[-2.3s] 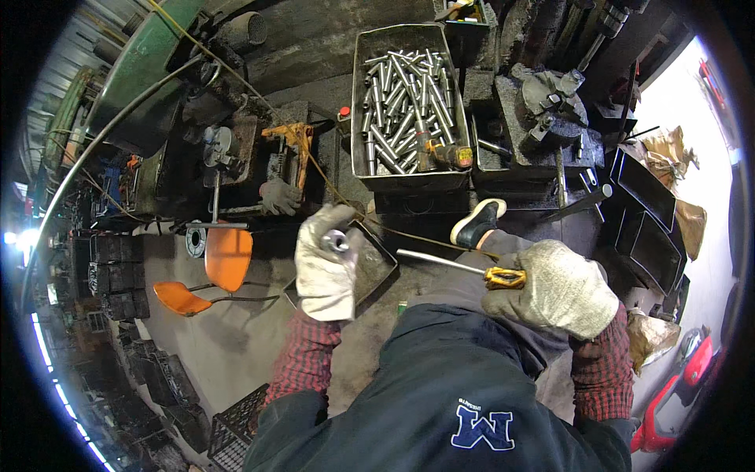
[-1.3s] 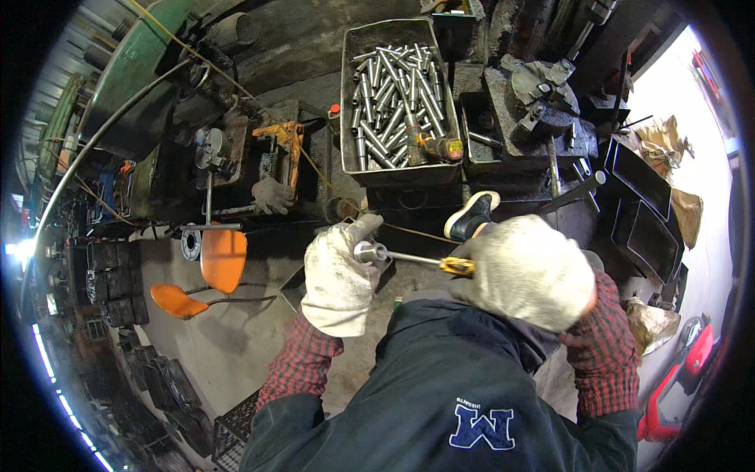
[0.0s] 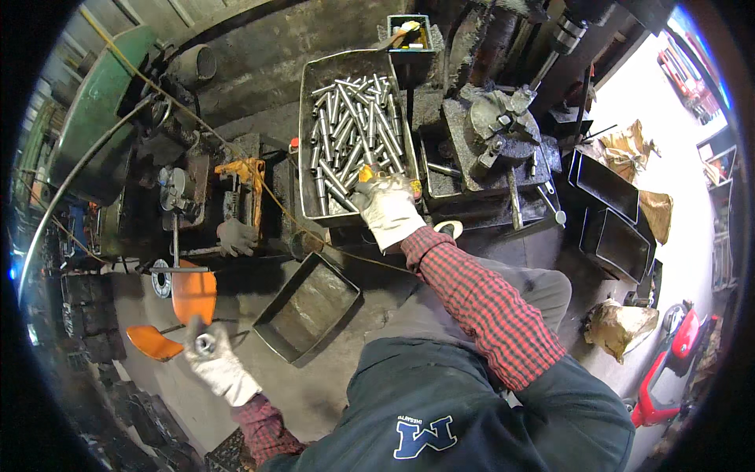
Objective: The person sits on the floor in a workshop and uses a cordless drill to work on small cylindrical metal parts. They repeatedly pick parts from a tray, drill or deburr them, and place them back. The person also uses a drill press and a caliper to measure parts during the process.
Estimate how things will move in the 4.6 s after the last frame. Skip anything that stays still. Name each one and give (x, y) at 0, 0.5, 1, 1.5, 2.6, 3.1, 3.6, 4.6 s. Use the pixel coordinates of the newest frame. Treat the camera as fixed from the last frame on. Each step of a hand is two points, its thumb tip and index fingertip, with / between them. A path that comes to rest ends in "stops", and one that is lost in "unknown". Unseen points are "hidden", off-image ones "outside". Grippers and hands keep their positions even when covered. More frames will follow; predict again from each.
cylindrical steel part: (205, 345) (295, 305) (265, 311) (319, 307) (207, 262) (248, 269) (285, 255) (300, 251)
yellow air blow gun with hose: (367, 176) (367, 172) (346, 181) (345, 216) stops
cordless drill with long bit: (407, 186) (407, 186) (407, 186) (379, 180) (570, 242) (500, 352) (489, 344) (518, 328)
left hand: (216, 326)/(195, 318) (313, 300)/(299, 284) (285, 303)/(264, 284) (338, 304)/(326, 287) (142, 288)/(166, 233) (221, 241)/(244, 252) (270, 224)/(289, 240) (288, 220)/(292, 216)
right hand: (362, 201)/(370, 189) (417, 247)/(420, 231) (337, 285)/(337, 289) (383, 193)/(386, 189) (545, 298)/(513, 247) (509, 354)/(483, 331) (481, 377)/(474, 333) (495, 372)/(493, 332)

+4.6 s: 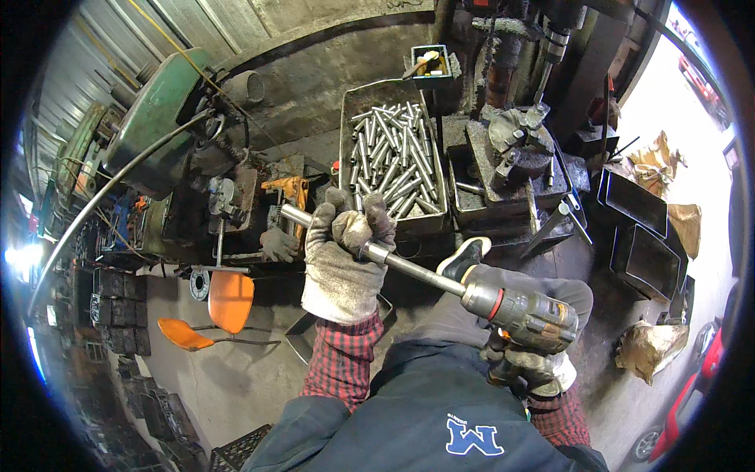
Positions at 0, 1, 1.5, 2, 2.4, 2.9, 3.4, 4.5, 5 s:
cylindrical steel part: (334, 232) (346, 234) (348, 232) (350, 232) (353, 239) (346, 263) (345, 264) (341, 258) (338, 257)
cordless drill with long bit: (527, 314) (518, 307) (510, 307) (502, 313) (508, 297) (507, 327) (493, 328) (506, 324) (511, 324)
left hand: (326, 207)/(329, 202) (338, 210)/(337, 208) (340, 210)/(343, 204) (345, 212)/(350, 207) (348, 215)/(351, 212) (348, 249)/(349, 252) (343, 242)/(342, 242) (336, 239)/(342, 236) (331, 236)/(334, 232)
right hand: (506, 361)/(505, 323) (499, 354)/(492, 322) (487, 353)/(485, 320) (483, 346)/(481, 315) (489, 338)/(496, 298) (520, 332)/(503, 314) (517, 338)/(504, 315) (515, 345)/(512, 314) (518, 345)/(516, 315)

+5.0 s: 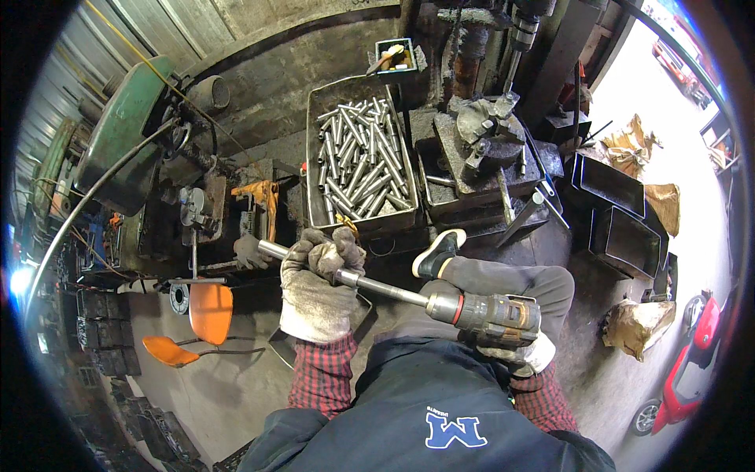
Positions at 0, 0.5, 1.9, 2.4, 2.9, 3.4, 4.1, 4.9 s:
cylindrical steel part: (309, 263) (306, 263) (328, 424) (392, 437) (364, 469) (378, 446) hidden hidden
cordless drill with long bit: (492, 315) (495, 318) (543, 262) (533, 230) (530, 204) (527, 189) (536, 218) (350, 162)
left hand: (300, 242)/(303, 237) (300, 240)/(305, 234) (337, 446)/(337, 442) (412, 448)/(410, 448) (382, 470)/outside (394, 452)/(397, 456) (372, 436)/(367, 435) (393, 295)/(376, 283)
right hand: (501, 338)/(496, 307) (501, 334)/(495, 307) (545, 296)/(545, 278) (554, 267)/(551, 252) (555, 248)/(552, 234) (548, 232)/(545, 220) (546, 270)/(541, 259) (371, 181)/(373, 176)

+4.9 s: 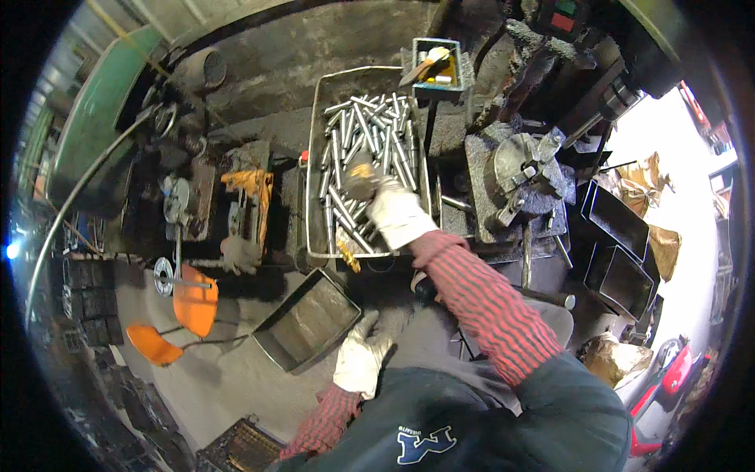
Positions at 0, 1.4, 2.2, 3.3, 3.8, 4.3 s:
cordless drill with long bit: (360, 179) (343, 202) stops
steel T-handle chuck wrench: hidden (544, 289) (499, 277) (510, 293) (519, 292) (506, 292)
left hand: (391, 338)/(373, 318) (492, 232)/(485, 205) (539, 175)/(541, 160) (542, 166)/(543, 154) (537, 163)/(539, 158) (539, 170)/(543, 155)
right hand: (381, 204)/(383, 196) (544, 369)/(539, 337) (486, 280)/(487, 266) (506, 285)/(529, 261) (530, 301)/(556, 267) (523, 301)/(523, 298)

